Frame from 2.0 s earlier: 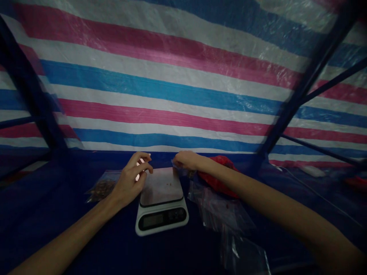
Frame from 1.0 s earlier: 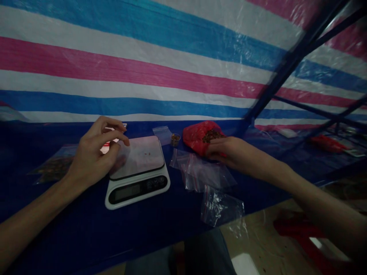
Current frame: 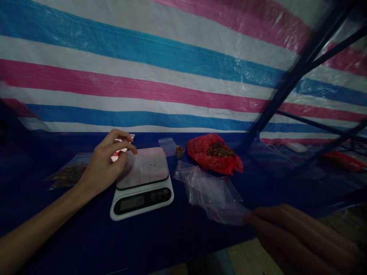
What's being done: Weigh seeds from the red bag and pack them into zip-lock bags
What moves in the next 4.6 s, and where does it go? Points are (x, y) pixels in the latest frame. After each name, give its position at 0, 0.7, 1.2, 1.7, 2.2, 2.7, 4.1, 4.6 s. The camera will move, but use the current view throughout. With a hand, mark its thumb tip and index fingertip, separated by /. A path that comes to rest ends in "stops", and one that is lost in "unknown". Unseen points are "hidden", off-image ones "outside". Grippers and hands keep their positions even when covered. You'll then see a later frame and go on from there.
small clear plastic measuring cup: (179, 153) (179, 153) (179, 153) (180, 151) (153, 152) (149, 159) stops
clear zip-lock bag: (228, 212) hidden hidden (214, 190) stops
left hand: (126, 150)/(137, 154) (110, 149)/(119, 128) (112, 150)/(122, 129) (109, 136)/(116, 124) (107, 139)/(117, 131) (107, 135)/(116, 128) unknown
right hand: (261, 230)/(237, 215) (166, 181)/(171, 187) (168, 191)/(179, 204) (177, 157)/(174, 135) (152, 155)/(147, 130) (193, 141)/(188, 131) (212, 149)/(209, 150) (205, 135)/(202, 137)

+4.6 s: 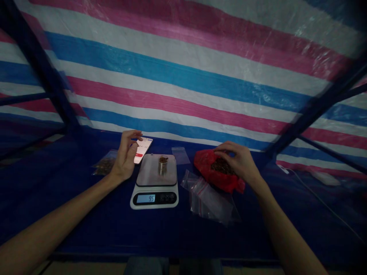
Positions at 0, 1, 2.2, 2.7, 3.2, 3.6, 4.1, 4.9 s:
small clear plastic measuring cup: (163, 166) (163, 166) (163, 166) (163, 166) (163, 166) (163, 166) (163, 164) (166, 158)
clear zip-lock bag: (216, 203) (216, 203) (209, 192) (220, 237) hidden hidden hidden (156, 168)
left hand: (136, 144)/(140, 132) (134, 146)/(147, 146) (195, 203)/(199, 167) (209, 232)/(226, 219) (160, 211)/(177, 199) (148, 149)/(156, 142) (155, 158)/(164, 149) (155, 159)/(158, 157)
right hand: (214, 152)/(210, 153) (159, 155)/(156, 153) (221, 181)/(214, 185) (228, 253)/(205, 241) (170, 239)/(156, 225) (170, 160)/(170, 144) (165, 166)/(165, 158) (163, 164)/(164, 155)

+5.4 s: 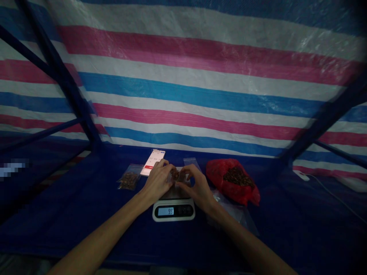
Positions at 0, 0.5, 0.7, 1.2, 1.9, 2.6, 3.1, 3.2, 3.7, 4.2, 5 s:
small clear plastic measuring cup: (182, 176) hidden hidden hidden hidden hidden hidden hidden hidden hidden (201, 178)
clear zip-lock bag: (174, 182) (177, 182) (180, 179) (188, 187) (199, 182) (199, 185) (201, 190) (200, 189) (204, 194) (202, 196) (145, 170)
left hand: (171, 178)/(175, 172) (179, 179)/(180, 173) (184, 168)/(183, 166) (194, 170)/(193, 167) (200, 175)/(198, 175) (195, 171)/(195, 176) (199, 176)/(198, 180) (198, 174)/(196, 179) (201, 179)/(199, 185) (202, 180)/(200, 186) (145, 157)/(142, 157)
right hand: (178, 183)/(180, 174) (183, 180)/(177, 168) (203, 166)/(199, 154) (200, 177)/(203, 178) (205, 176)/(202, 176) (209, 173)/(207, 181) (206, 177)/(205, 184) (206, 177)/(205, 184) (203, 180)/(202, 187) (204, 181)/(204, 189) (231, 162)/(224, 163)

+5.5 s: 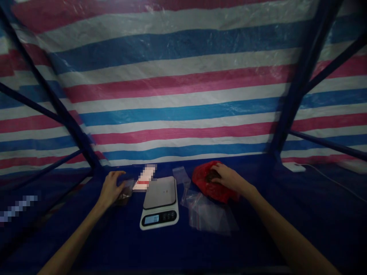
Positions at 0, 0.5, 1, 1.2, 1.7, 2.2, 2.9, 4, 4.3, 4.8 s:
left hand: (127, 179)/(127, 173) (149, 175)/(155, 171) (149, 182)/(153, 179) (149, 183)/(153, 179) (149, 182)/(154, 180) stops
right hand: (213, 179)/(210, 173) (213, 176)/(209, 177) (211, 172)/(207, 174) (208, 167)/(205, 167) (188, 178)/(184, 179) (188, 179)/(182, 180) (189, 178)/(176, 178) (206, 165)/(198, 169) (213, 181)/(209, 177) (211, 168)/(208, 170)

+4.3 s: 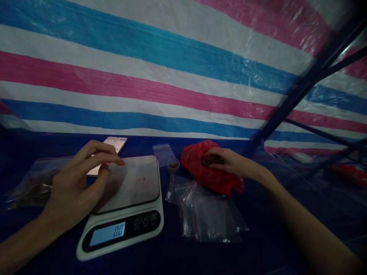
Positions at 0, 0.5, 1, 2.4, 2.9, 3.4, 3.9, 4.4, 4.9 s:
left hand: (110, 166)/(122, 165) (109, 166)/(121, 165) (109, 163)/(121, 166) (107, 166)/(122, 171) (109, 166)/(122, 172) (102, 160)/(114, 166) (91, 155)/(104, 158) (91, 153)/(103, 156) (90, 150)/(103, 153)
right hand: (210, 166)/(203, 160) (212, 149)/(208, 150) (177, 157)/(172, 162) (175, 147)/(167, 150) (174, 156)/(170, 158) (199, 140)/(195, 139) (214, 158)/(209, 159) (192, 150)/(188, 150) (169, 167)/(168, 170)

